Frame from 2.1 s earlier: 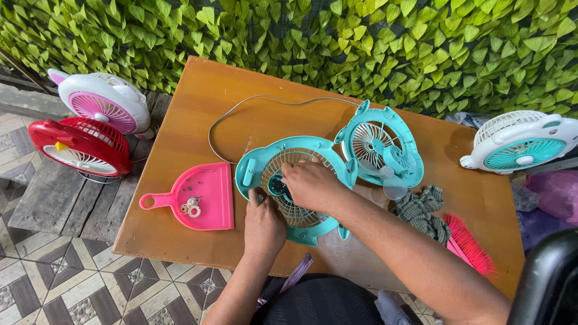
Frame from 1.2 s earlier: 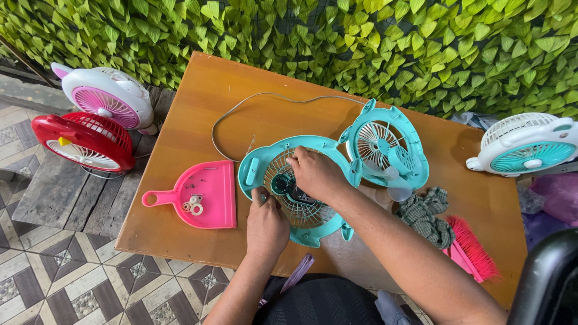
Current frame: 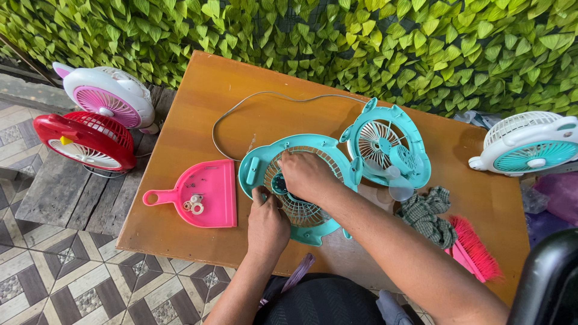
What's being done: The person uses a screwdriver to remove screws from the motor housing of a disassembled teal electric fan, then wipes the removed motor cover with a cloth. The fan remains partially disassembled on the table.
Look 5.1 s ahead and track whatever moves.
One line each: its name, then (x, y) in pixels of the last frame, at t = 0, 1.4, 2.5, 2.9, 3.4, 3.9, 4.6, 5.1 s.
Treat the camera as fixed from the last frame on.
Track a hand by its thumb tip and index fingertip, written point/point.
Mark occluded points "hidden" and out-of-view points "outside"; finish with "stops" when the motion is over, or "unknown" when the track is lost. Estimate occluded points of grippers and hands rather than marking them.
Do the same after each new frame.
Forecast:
left hand: (277, 210)/(279, 203) (273, 205)/(254, 194) stops
right hand: (279, 164)/(288, 167) (284, 167)/(289, 160) (282, 171)/(277, 163) (279, 173)/(282, 158) (284, 176)/(280, 163) (275, 170)/(288, 171) (280, 164)/(287, 149) (292, 154)/(299, 159)

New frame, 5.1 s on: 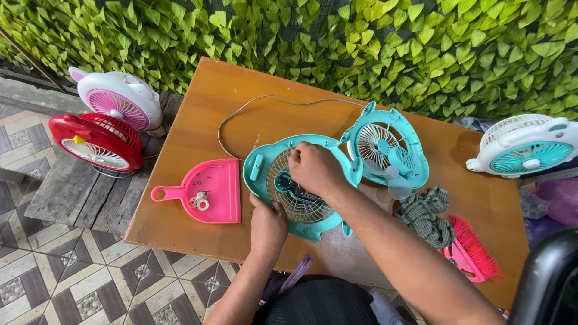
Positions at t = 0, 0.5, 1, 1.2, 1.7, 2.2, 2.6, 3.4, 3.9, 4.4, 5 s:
yellow and black screwdriver: (294, 160) (309, 173) (302, 176) hidden hidden hidden hidden (313, 168) (345, 193) (338, 192) (329, 185)
right hand: (295, 153)/(301, 158) (309, 173)/(311, 171) (304, 175)/(308, 174) (295, 182)/(310, 183) (294, 178)/(297, 172) (290, 177)/(290, 157) (290, 172)/(298, 173) (308, 167)/(307, 158) (340, 189)/(338, 191) (333, 186)/(335, 190) (324, 185)/(331, 185)

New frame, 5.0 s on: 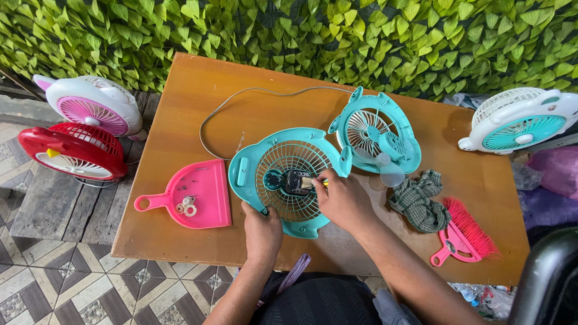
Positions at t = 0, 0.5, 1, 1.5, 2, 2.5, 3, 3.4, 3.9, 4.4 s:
yellow and black screwdriver: (321, 183) hidden hidden hidden hidden (304, 171) (303, 174) (303, 177) (302, 180) (306, 177)
left hand: (271, 207)/(258, 202) (271, 207)/(257, 200) (270, 207)/(257, 202) (269, 205)/(255, 201) (273, 203)/(236, 186) (287, 196)/(287, 194) (288, 195)/(285, 187) stops
right hand: (316, 184)/(322, 183) (293, 187)/(296, 185) (301, 187)/(299, 179) (295, 176)/(309, 171) (304, 180)/(306, 169) (296, 178)/(309, 162) (297, 183)/(290, 169) (297, 184)/(304, 173) (299, 185)/(299, 172) (302, 182)/(301, 170)

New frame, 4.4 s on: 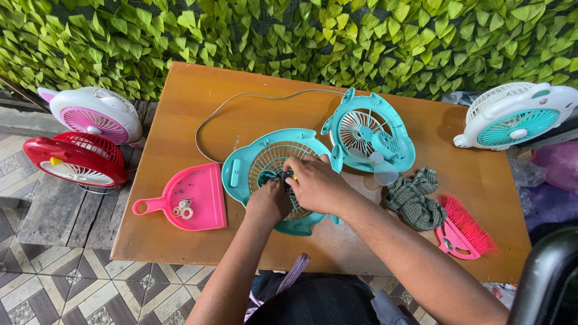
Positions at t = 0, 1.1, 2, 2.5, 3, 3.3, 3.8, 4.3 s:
yellow and black screwdriver: (294, 177) (393, 197) (362, 212) (358, 216) stops
left hand: (283, 196)/(280, 190) (282, 196)/(279, 187) (280, 196)/(280, 199) (282, 196)/(278, 195) (287, 198)/(278, 190) (284, 193)/(278, 205) (287, 192)/(272, 198) (287, 191)/(281, 194)
right hand: (290, 183)/(290, 170) (396, 195)/(395, 193) (360, 223)/(368, 216) (359, 228)/(364, 219) (359, 227)/(363, 215) stops

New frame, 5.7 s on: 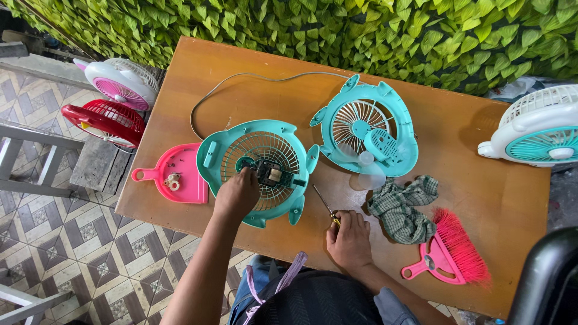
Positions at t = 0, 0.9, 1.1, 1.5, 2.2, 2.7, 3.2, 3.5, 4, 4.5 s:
yellow and black screwdriver: (331, 214) (348, 217) (362, 213) (366, 201) (325, 152) (278, 145) (272, 140) (265, 143) hidden hidden
left hand: (254, 175)/(249, 178) (240, 208)/(234, 219) (233, 207)/(230, 208) (256, 182)/(254, 176) (257, 180)/(255, 166) (252, 182)/(253, 165) (251, 183)/(252, 166) (252, 183)/(254, 168) stops
right hand: (332, 228)/(339, 214) (350, 222)/(352, 218) (366, 220)/(365, 216) (373, 210)/(372, 204) (322, 153)/(319, 155) (272, 147)/(275, 144) (265, 143)/(271, 139) (258, 146)/(266, 144) (246, 151)/(259, 151) (247, 158)/(262, 145)

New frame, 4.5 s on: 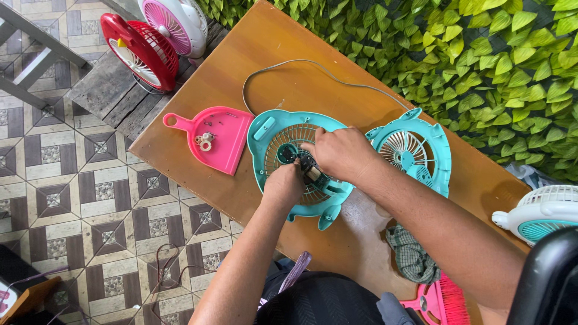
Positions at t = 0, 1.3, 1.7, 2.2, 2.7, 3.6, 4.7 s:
right hand: (310, 150)/(328, 144) (330, 155)/(323, 142) (315, 152)/(325, 148) (312, 150)/(306, 134) (317, 153)/(321, 137) (318, 148)/(320, 143) (315, 150)/(314, 136)

